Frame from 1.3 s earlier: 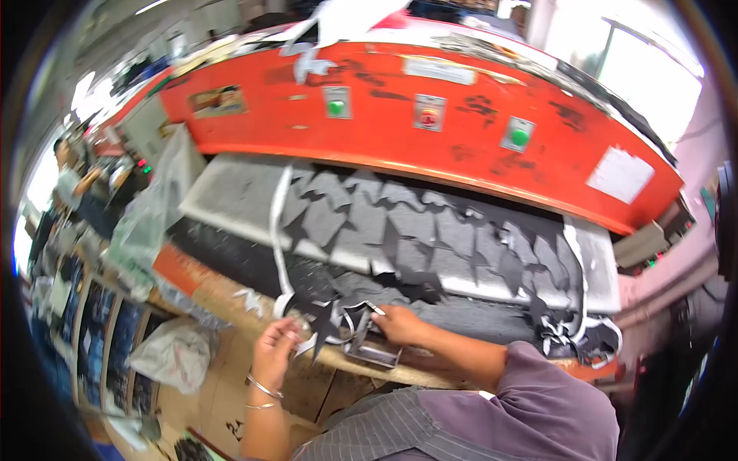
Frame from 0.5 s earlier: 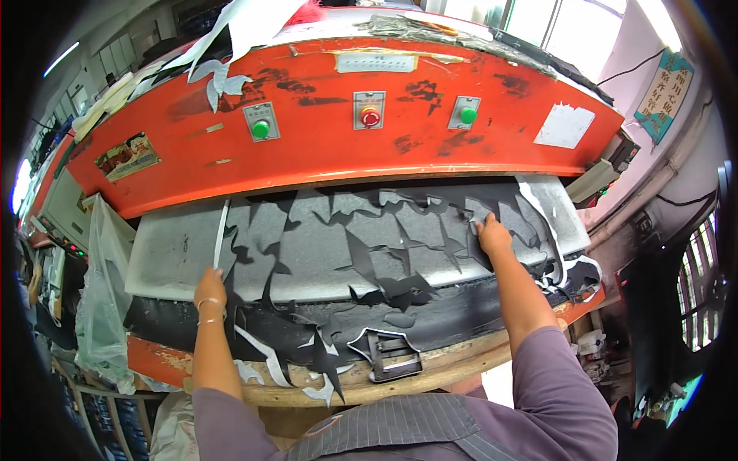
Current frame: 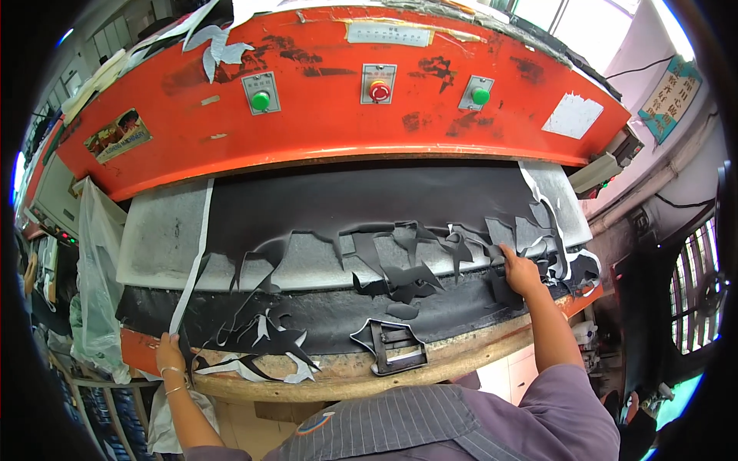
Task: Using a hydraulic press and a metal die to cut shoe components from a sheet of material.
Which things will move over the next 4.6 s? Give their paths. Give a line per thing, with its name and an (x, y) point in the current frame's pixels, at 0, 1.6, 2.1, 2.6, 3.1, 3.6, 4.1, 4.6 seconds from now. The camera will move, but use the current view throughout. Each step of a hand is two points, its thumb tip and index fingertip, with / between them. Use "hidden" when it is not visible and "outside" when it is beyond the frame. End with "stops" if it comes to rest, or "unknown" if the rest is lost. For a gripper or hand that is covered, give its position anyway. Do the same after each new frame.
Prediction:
metal cutting die: (392, 346) (392, 346) (398, 343) (388, 309) (483, 197) (480, 196) (475, 200) (466, 199)
large black leather sheet: (369, 207) (365, 216) (380, 212) (369, 203) (418, 194) stops
left hand: (173, 336)/(170, 339) (206, 235)/(189, 241) (223, 226)/(210, 226) (174, 219)/(169, 212) (365, 218)/(358, 204) (468, 235)/(447, 193) (460, 237)/(445, 195) (455, 241)/(442, 203)
right hand: (507, 262)/(503, 246) (427, 337)/(423, 319) (403, 329)/(406, 326) (387, 292)/(390, 287) (491, 188)/(493, 191) (494, 212)/(493, 195) (497, 229)/(498, 198) (500, 228)/(500, 196)

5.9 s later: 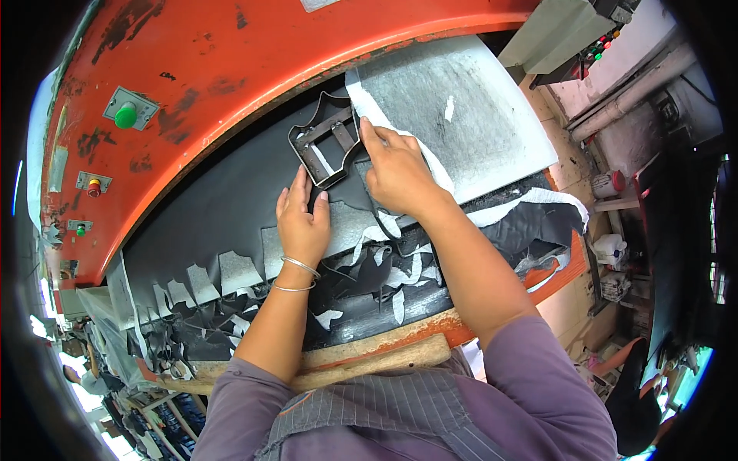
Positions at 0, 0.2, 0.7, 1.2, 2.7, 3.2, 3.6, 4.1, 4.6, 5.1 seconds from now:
metal cutting die: (326, 139) (323, 143) (332, 159) (332, 159) (332, 159) (360, 163) (360, 163) (373, 279) (412, 279) (322, 195)
sliding press table with grey cutting board: (332, 256) (332, 256) (332, 256) (332, 256) (300, 245) (299, 280) stops
cut leather piece with pale backing: hidden hidden hidden hidden hidden hidden hidden hidden (387, 252) (438, 326)
left hand: (323, 196)/(301, 166) (323, 200)/(298, 172) (335, 203)/(311, 176) (361, 200)/(337, 167) (309, 352)/(306, 346) (354, 264)/(360, 253) (365, 228)/(368, 216) (392, 248)/(384, 207) (406, 236)/(403, 224) (451, 328)/(454, 306)
right hand: (374, 169)/(372, 122) (373, 169)/(367, 124) (386, 175)/(381, 129) (410, 156)/(402, 117) (362, 357)/(356, 331) (361, 137)/(394, 117) (348, 141)/(387, 117) (406, 261)/(387, 218) (435, 249)/(428, 234) (311, 166)/(325, 155)

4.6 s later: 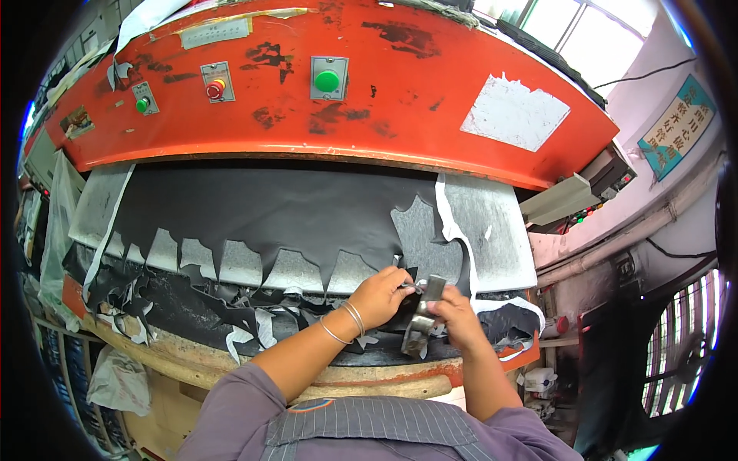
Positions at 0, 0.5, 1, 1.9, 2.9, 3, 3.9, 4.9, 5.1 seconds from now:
metal cutting die: (424, 316) (368, 229) (369, 222) (362, 217) hidden hidden (371, 232) (330, 320) (326, 246)
cut leather piece with pale backing: (412, 289) (422, 367) (397, 315) stops
left hand: (409, 291)/(409, 282) (416, 382)/(424, 363) (333, 260)/(315, 220) (322, 258)/(315, 217) (163, 258)/(162, 237) (226, 328)/(230, 325) (313, 302)/(319, 300) (322, 288)/(327, 290) (306, 326)/(308, 328)
right hand: (428, 308)/(423, 297) (358, 205)/(363, 204) (375, 268)/(405, 214) (365, 266)/(401, 217) (296, 295)/(319, 285) (291, 365)/(307, 347) (364, 209)/(398, 197) (331, 280)/(336, 281) (328, 207)/(345, 200)

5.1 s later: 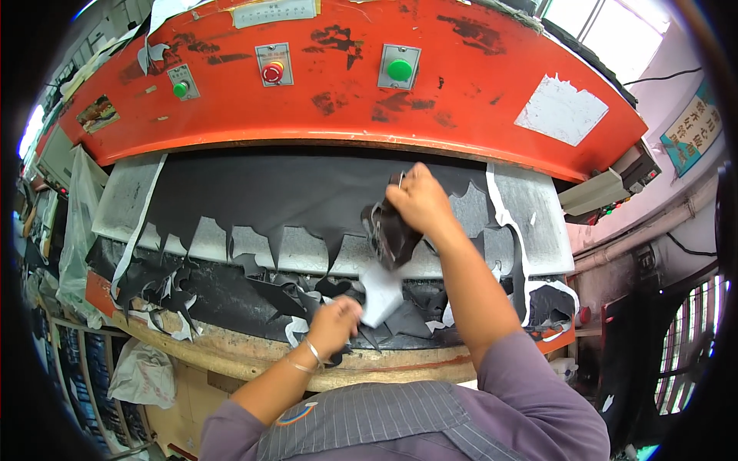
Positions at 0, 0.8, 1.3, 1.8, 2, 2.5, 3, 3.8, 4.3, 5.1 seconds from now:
metal cutting die: (392, 228) (371, 191) (369, 189) (373, 187) (379, 185) (385, 202) (385, 202) (385, 202) (385, 202) (383, 261)
sliding press table with grey cutting board: (325, 274) (325, 274) (325, 274) (325, 274) (325, 274) (325, 274) (325, 274) (316, 259) (318, 268) (318, 268)
cut leather piece with pale backing: (381, 294) (421, 317) stops
left hand: (359, 312)/(361, 315) (360, 284)/(338, 238) (355, 286)/(334, 238) (352, 285)/(329, 235) (354, 284)/(328, 232) (367, 284)/(337, 235) (172, 169)/(181, 163) (343, 359)/(336, 351) (338, 337)/(337, 336) (366, 302)/(370, 294)
right hand: (388, 191)/(402, 185) (382, 236)/(385, 170) (371, 234)/(378, 196) (372, 229)/(383, 183) (378, 222)/(392, 158) (387, 225)/(399, 160) (414, 179)/(450, 148) (369, 370)/(370, 351) (371, 241)/(411, 212) (387, 297)/(384, 279)

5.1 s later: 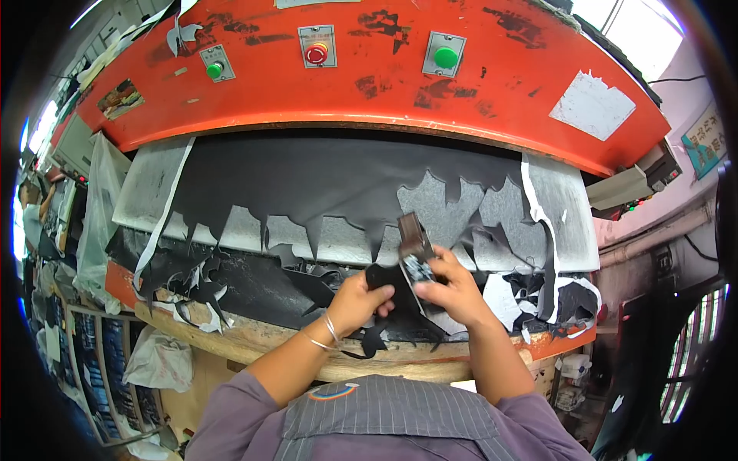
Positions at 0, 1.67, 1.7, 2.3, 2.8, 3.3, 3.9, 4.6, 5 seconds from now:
metal cutting die: (417, 259) (376, 184) (375, 183) (361, 217) (361, 217) (361, 217) (375, 220) (301, 273) (335, 174)
sliding press table with grey cutting board: (346, 264) (346, 264) (346, 264) (346, 264) (331, 242) (329, 242) (314, 257) stops
cut leather piece with pale backing: (387, 284) (368, 339) stops
cut leather piece with pale backing: hidden hidden hidden hidden hidden hidden (370, 238) (298, 292) (306, 306)
left hand: (393, 293)/(396, 284) (341, 218)/(338, 172) (340, 218)/(337, 172) (181, 145)/(193, 149) (319, 339)/(317, 333) (320, 340)/(318, 336) (376, 254)/(378, 226) (311, 290)/(319, 296) (294, 271)/(288, 244)
right hand: (417, 291)/(413, 272) (381, 232)/(425, 180) (381, 230)/(425, 180) (484, 143)/(519, 125) (328, 360)/(327, 335) (338, 339)/(344, 317) (403, 262)/(414, 214) (329, 288)/(336, 273) (329, 190)/(359, 180)

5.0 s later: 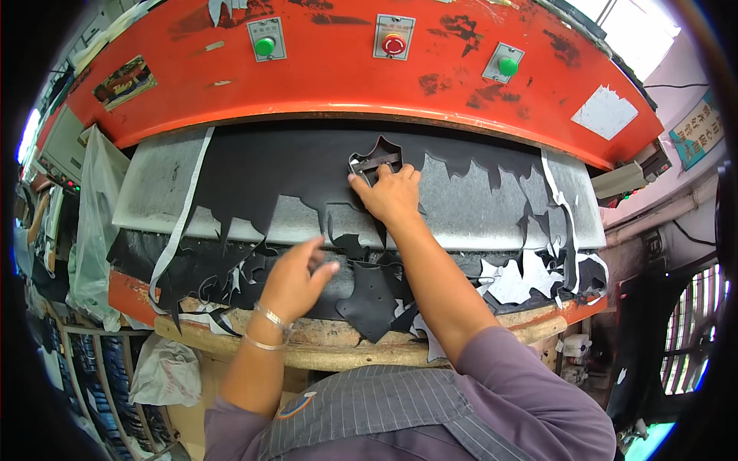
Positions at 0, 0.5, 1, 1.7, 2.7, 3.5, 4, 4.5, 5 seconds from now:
metal cutting die: (376, 164) (367, 168) (368, 181) (368, 181) (368, 181) (357, 224) (335, 172) (328, 173) (309, 178)
left hand: (334, 269)/(321, 241) (326, 202)/(317, 157) (324, 209)/(315, 163) (218, 124)/(208, 147) (327, 325)/(327, 324) (354, 315)/(354, 296) (302, 210)/(293, 168) (295, 205)/(288, 162) (246, 155)/(249, 147)
right hand: (357, 182)/(384, 172) (397, 203)/(400, 173) (395, 211)/(399, 179) (573, 103)/(610, 105) (356, 241)/(383, 210) (357, 260)/(372, 237) (356, 190)/(382, 160) (362, 205)/(374, 169) (505, 112)/(527, 106)

